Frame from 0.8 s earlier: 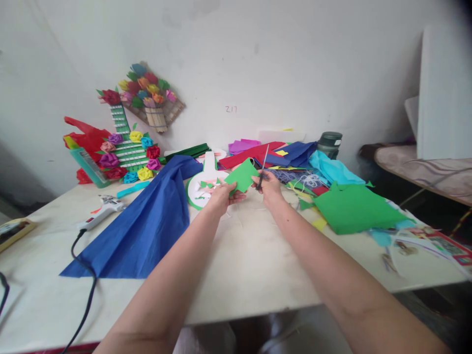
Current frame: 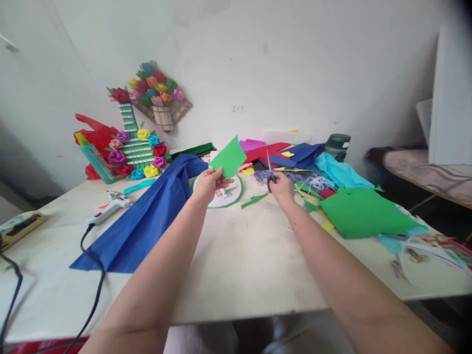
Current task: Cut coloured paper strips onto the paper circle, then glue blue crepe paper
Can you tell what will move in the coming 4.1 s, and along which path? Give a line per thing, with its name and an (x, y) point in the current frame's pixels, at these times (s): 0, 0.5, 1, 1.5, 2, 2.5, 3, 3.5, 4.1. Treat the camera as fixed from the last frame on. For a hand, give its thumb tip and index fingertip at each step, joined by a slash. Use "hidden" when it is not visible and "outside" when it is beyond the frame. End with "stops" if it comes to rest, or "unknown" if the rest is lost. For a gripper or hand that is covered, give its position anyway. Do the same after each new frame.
small green paper piece: (229, 159) (214, 165) (202, 176) (206, 181) (204, 186) (200, 179) (203, 181) (204, 184) (198, 178)
black-handled scissors: (271, 174) (244, 175) (229, 184) (232, 181) (230, 185) (230, 183) (227, 185) (225, 185) (223, 183)
left hand: (225, 169)/(224, 173) (207, 173)/(203, 180) (191, 183)/(188, 188) (195, 187)/(191, 192) (193, 188)/(188, 192) (190, 185)/(186, 188) (194, 186)/(189, 190) (194, 188)/(188, 192) (191, 184)/(187, 188)
right hand: (266, 181)/(269, 177) (240, 176)/(243, 180) (227, 183)/(227, 189) (230, 178)/(229, 187) (225, 183)/(228, 190) (228, 178)/(226, 189) (221, 181)/(223, 190) stops

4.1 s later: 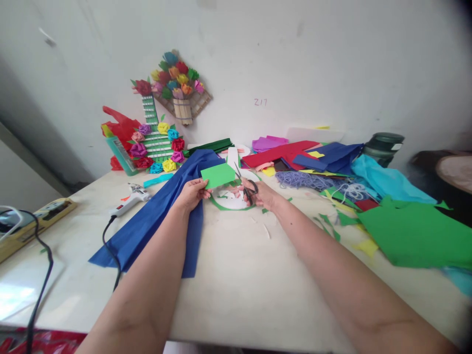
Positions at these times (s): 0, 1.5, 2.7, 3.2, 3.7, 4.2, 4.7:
small green paper piece: (218, 176) (222, 178) (222, 174) (224, 176) (223, 178) (223, 178) (226, 181)
left hand: (210, 182)/(205, 186) (213, 184)/(209, 187) (218, 180)/(215, 183) (220, 181)/(217, 185) (217, 183)/(213, 187) stops
right hand: (242, 179)/(240, 191) (236, 183)/(240, 192) (233, 181)/(236, 187) (236, 180)/(245, 176) (238, 179)/(240, 180) (239, 182)/(244, 174) (238, 184)/(246, 174)

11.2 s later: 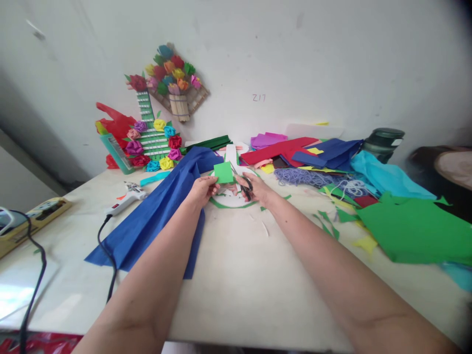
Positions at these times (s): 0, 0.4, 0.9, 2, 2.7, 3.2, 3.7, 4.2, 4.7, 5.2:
small green paper piece: (223, 173) (224, 174) (226, 175) (226, 175) (228, 180) (231, 181) (223, 174) (225, 174) (230, 175) (225, 174)
right hand: (236, 177)/(241, 172) (239, 175)/(242, 173) (238, 180)/(241, 173) (238, 179)/(246, 170) (242, 185)/(243, 174) (239, 183)/(243, 171) (241, 179)/(243, 172) (236, 183)/(239, 173) stops

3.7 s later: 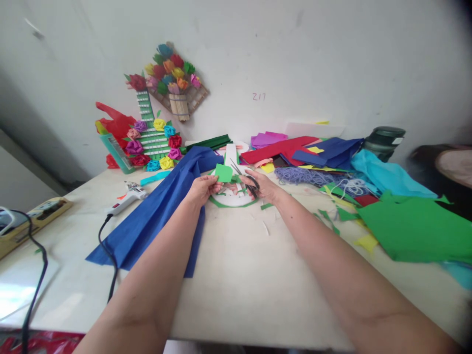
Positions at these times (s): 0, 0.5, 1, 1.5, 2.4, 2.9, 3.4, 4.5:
small green paper piece: (223, 173) (226, 173) (230, 174) (225, 173) (224, 175) (228, 180) (229, 182) (225, 175)
right hand: (241, 178)/(244, 171) (236, 182)/(239, 172) (235, 181)/(242, 170) (236, 181)/(244, 171) (249, 181)/(249, 169) (249, 189)/(246, 176) (241, 188)/(241, 177) (238, 188)/(236, 181)

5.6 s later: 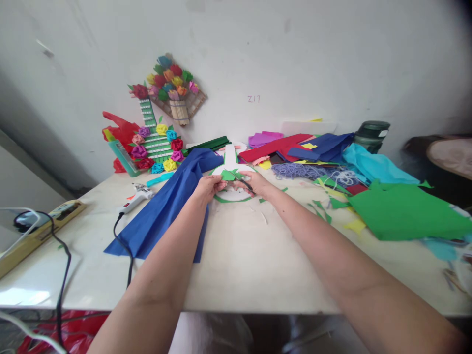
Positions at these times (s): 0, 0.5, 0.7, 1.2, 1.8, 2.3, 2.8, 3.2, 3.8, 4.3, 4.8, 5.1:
right hand: (234, 183)/(237, 172) (234, 184)/(237, 173) (236, 182)/(239, 172) (239, 183)/(237, 177) (237, 183)/(238, 173) (236, 182)/(238, 172) (232, 178)/(233, 184) (233, 180)/(235, 175) (235, 178)/(236, 176) (231, 178)/(232, 179) (232, 182)/(237, 174) (233, 177)/(235, 176)

